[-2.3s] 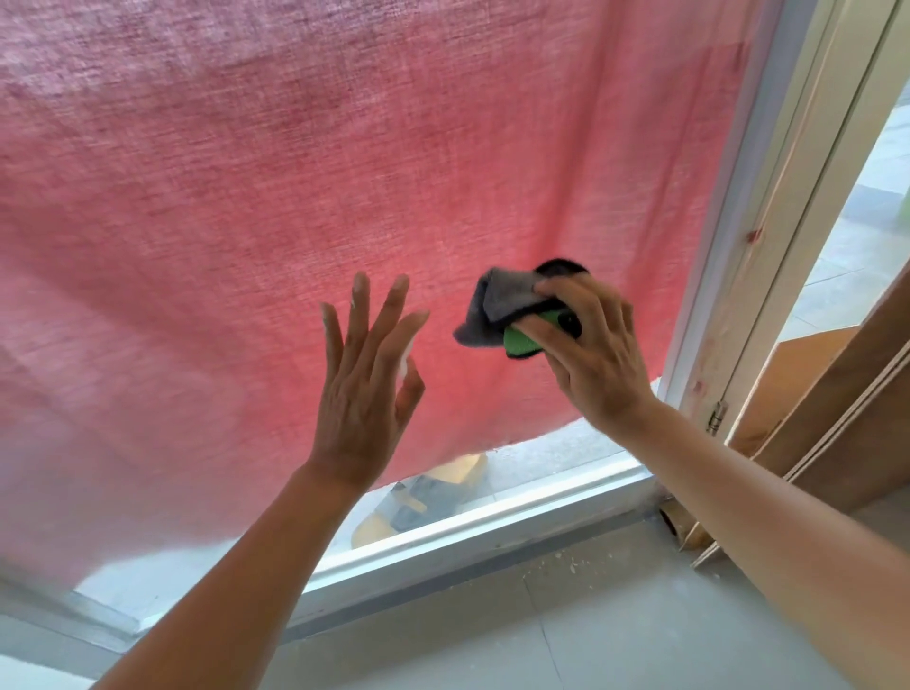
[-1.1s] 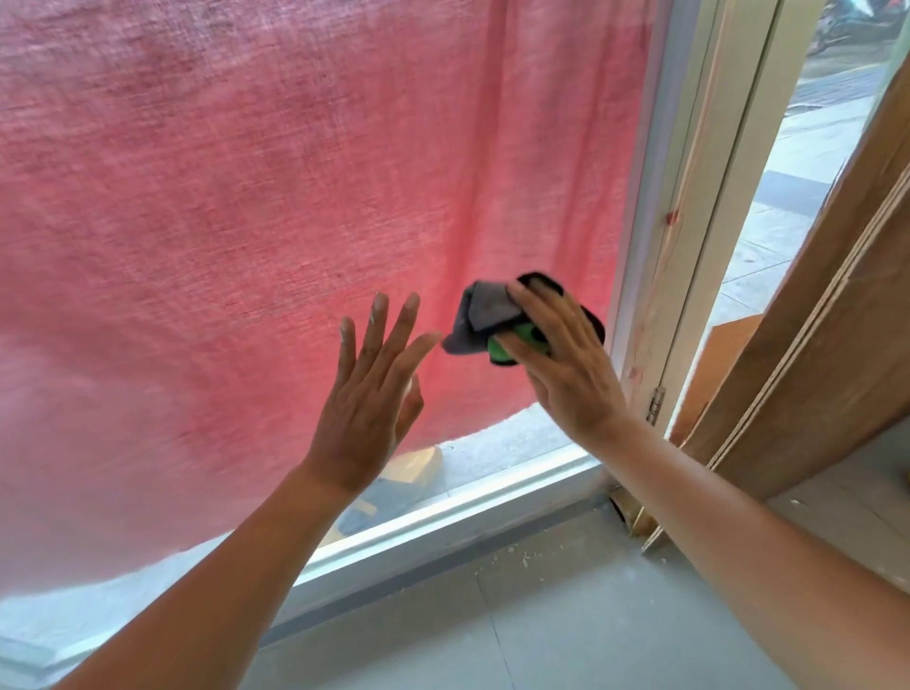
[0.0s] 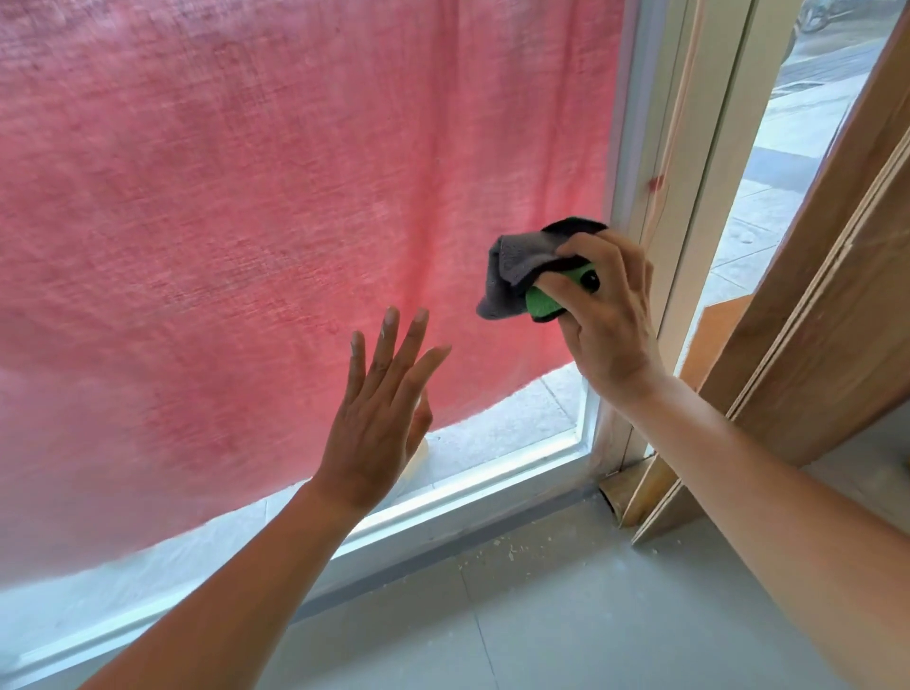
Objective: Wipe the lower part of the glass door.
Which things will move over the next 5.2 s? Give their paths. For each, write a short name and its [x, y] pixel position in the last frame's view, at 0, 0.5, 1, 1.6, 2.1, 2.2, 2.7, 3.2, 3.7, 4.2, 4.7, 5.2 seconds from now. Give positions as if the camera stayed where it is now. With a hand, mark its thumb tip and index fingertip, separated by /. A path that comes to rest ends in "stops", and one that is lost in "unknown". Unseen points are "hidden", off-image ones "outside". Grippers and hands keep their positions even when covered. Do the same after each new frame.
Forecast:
gray and green cleaning cloth: [540, 272] [543, 443] [533, 400] [476, 354] [468, 479] [462, 459] [397, 285] [404, 474] [383, 470] [265, 354] [312, 513] [275, 492]
left hand: [419, 389]/[437, 334] [429, 406]/[450, 354] [419, 412]/[444, 362] [384, 469]/[394, 419] [374, 471]/[389, 426] [373, 471]/[388, 425] [343, 489]/[345, 439] [318, 501]/[320, 455] [307, 511]/[307, 463] [234, 517]/[223, 469] [203, 532]/[187, 486] [175, 541]/[155, 494]
right hand: [555, 282]/[543, 277] [553, 475]/[542, 454] [536, 418]/[531, 407] [483, 364]/[475, 361] [481, 502]/[465, 490] [472, 481]/[459, 470] [417, 297]/[398, 287] [429, 495]/[401, 481] [414, 489]/[377, 477] [275, 372]/[254, 363] [347, 525]/[314, 522] [307, 509]/[264, 501]

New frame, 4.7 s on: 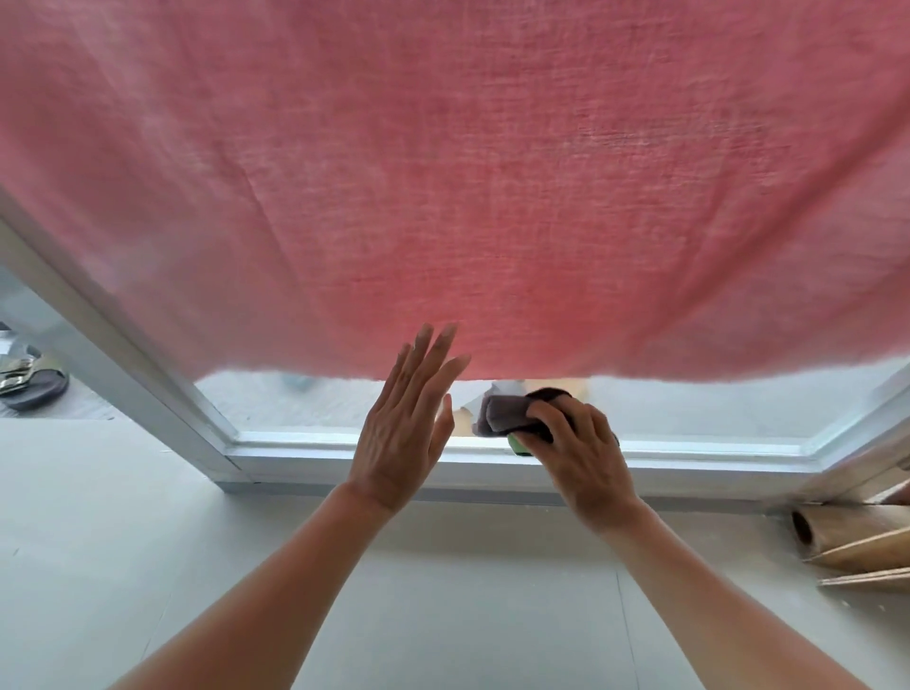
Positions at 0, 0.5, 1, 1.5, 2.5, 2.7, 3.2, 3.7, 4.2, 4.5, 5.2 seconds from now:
gray and green cleaning cloth: [519, 415] [509, 382] [431, 255] [442, 430] [375, 180] [396, 149] [384, 361] [389, 366] [313, 280] [321, 358] [357, 416]
small clear spray bottle: hidden hidden hidden hidden [282, 391] [286, 388] [258, 370] [262, 369] [237, 350] [241, 357] [251, 375]
left hand: [446, 394]/[461, 345] [425, 392]/[436, 342] [362, 388]/[360, 333] [347, 390]/[344, 337] [304, 397]/[283, 356] [310, 392]/[288, 342] [288, 379]/[255, 322] [291, 383]/[253, 318] [266, 359]/[214, 306] [263, 365]/[224, 312] [267, 383]/[238, 331]
right hand: [549, 440]/[520, 425] [527, 410]/[505, 387] [438, 282]/[426, 262] [477, 456]/[447, 444] [402, 207]/[373, 183] [431, 189]/[391, 156] [423, 383]/[384, 368] [425, 390]/[385, 372] [345, 294]/[310, 272] [350, 367]/[321, 356] [384, 418]/[359, 409]

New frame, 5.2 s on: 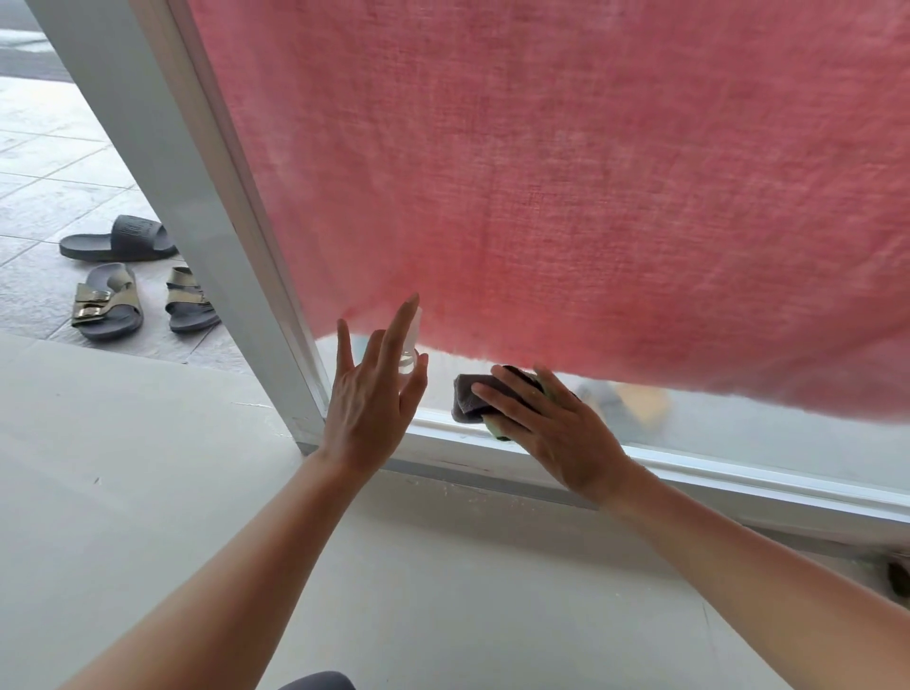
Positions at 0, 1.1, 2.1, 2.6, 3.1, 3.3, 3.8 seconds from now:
gray and green cleaning cloth: [491, 400] [450, 406] [406, 332] [412, 374] [363, 277] [371, 342] [378, 314]
small clear spray bottle: [408, 343] [378, 354] [342, 351] [315, 354] [304, 327] [317, 332] [304, 335]
left hand: [420, 354]/[404, 297] [391, 366]/[374, 311] [359, 362]/[333, 307] [328, 364]/[300, 309] [315, 338]/[293, 288] [325, 334]/[305, 284] [313, 344]/[299, 288]
right hand: [526, 407]/[487, 393] [476, 424]/[437, 403] [445, 350]/[407, 334] [460, 390]/[416, 378] [394, 291]/[358, 268] [402, 349]/[363, 339] [411, 342]/[371, 317]

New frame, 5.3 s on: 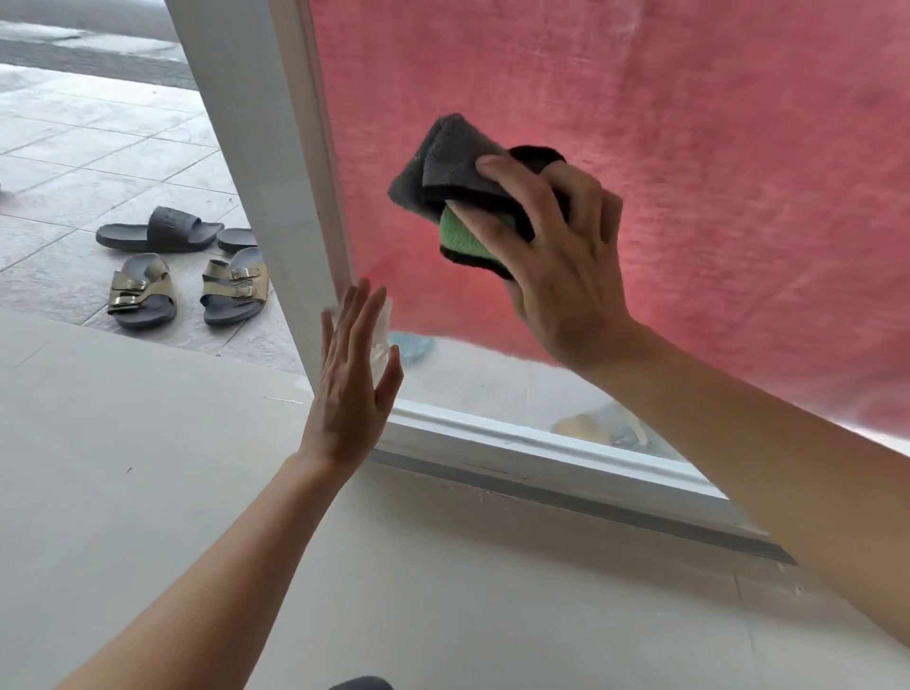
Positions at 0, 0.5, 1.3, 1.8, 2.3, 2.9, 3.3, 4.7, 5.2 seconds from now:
gray and green cleaning cloth: [471, 192] [481, 396] [411, 378] [514, 367] [632, 282] [597, 414] [796, 278] outside [848, 461]
small clear spray bottle: [381, 334] [382, 333] [371, 341] [418, 341] [493, 336] [526, 355] [590, 366] [767, 402] [829, 400]
left hand: [393, 348]/[376, 291] [393, 347]/[381, 289] [383, 349]/[370, 292] [423, 348]/[419, 291] [501, 349]/[503, 293] [529, 367]/[535, 312] [595, 372]/[606, 317] [758, 415]/[792, 360] [795, 405]/[869, 358]
right hand: [504, 222]/[464, 188] [523, 417]/[488, 410] [426, 405]/[399, 393] [549, 394]/[511, 372] [649, 304]/[632, 285] [637, 437]/[599, 426] [830, 305]/[795, 280] outside [866, 500]/[857, 468]

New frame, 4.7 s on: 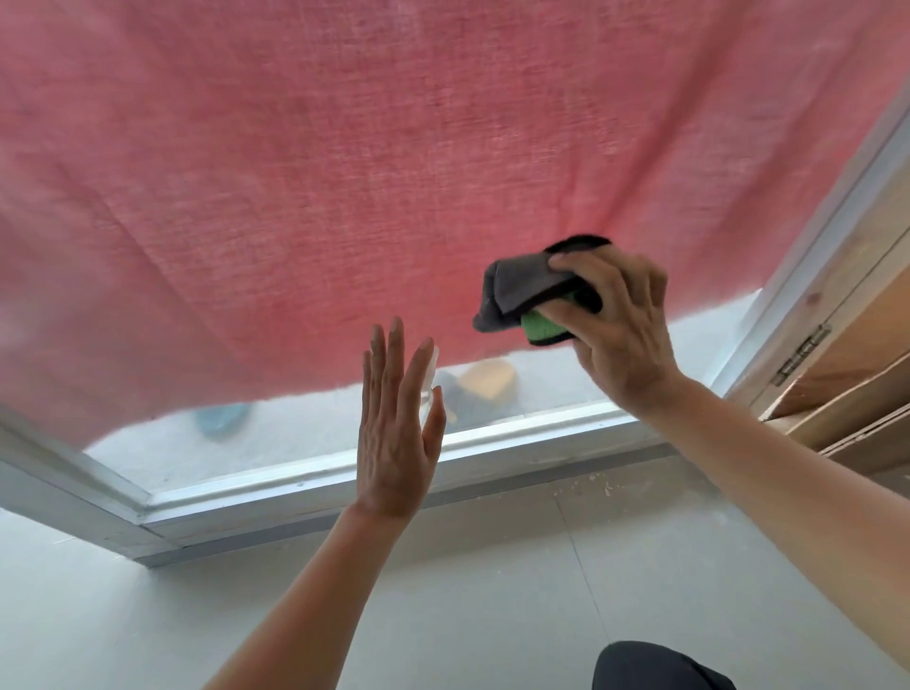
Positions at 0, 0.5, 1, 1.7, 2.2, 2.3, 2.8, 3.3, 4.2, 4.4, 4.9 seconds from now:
gray and green cleaning cloth: [537, 292] [566, 381] [660, 255] [707, 294] [723, 308] [705, 345] [675, 388] [637, 256] [554, 177] [530, 264] [527, 358]
small clear spray bottle: [429, 374] [473, 353] [541, 339] [566, 334] hidden hidden hidden hidden [511, 326] [484, 329] [451, 337]
left hand: [438, 385]/[423, 333] [464, 364]/[471, 311] [522, 349]/[545, 305] [544, 343]/[573, 296] [586, 343]/[621, 296] [586, 342]/[620, 296] [585, 347]/[620, 300] [519, 374]/[539, 317] [510, 354]/[521, 270] [482, 349]/[482, 273] [442, 350]/[455, 286]
right hand: [553, 299]/[539, 296] [591, 406]/[568, 386] [667, 263]/[668, 258] [700, 307]/[709, 294] [721, 318]/[728, 310] [705, 356]/[706, 344] [693, 407]/[687, 386] [650, 272]/[644, 249] [581, 210]/[556, 183] [550, 296]/[535, 269] [559, 385]/[531, 365]

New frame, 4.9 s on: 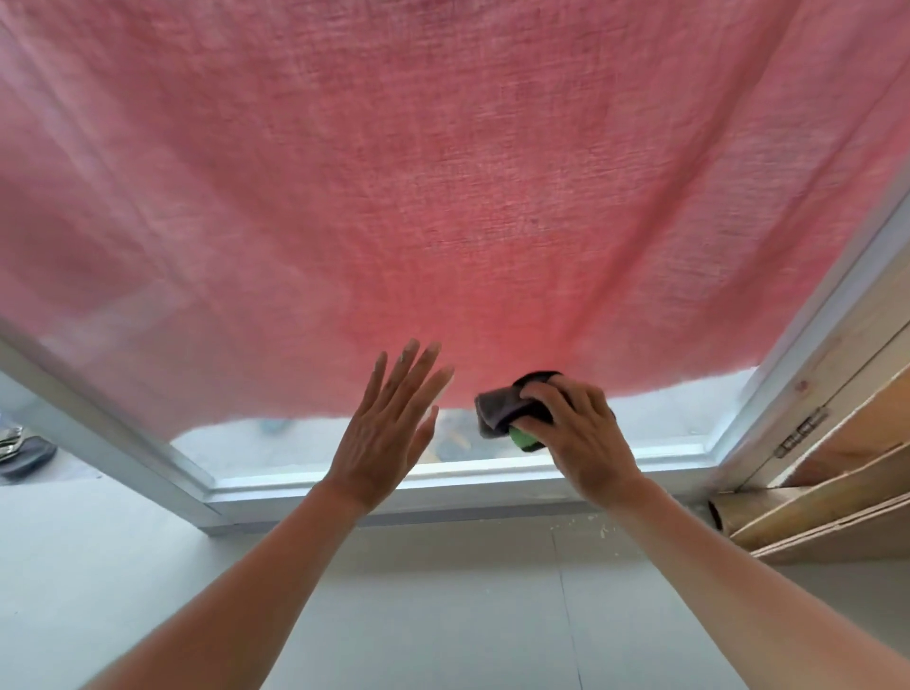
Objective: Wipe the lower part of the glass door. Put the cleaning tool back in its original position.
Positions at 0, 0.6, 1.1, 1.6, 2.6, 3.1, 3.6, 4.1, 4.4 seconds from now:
gray and green cleaning cloth: [516, 410] [435, 370] [421, 413] [436, 600] hidden hidden outside outside outside
small clear spray bottle: [439, 396] [355, 402] [332, 419] [174, 617] hidden hidden outside outside outside
left hand: [434, 404]/[444, 356] [360, 412]/[357, 363] [351, 434]/[336, 368] [230, 653]/[164, 542] unknown
right hand: [544, 437]/[517, 418] [456, 389]/[434, 377] [457, 463]/[430, 412] outside/[455, 590] unknown

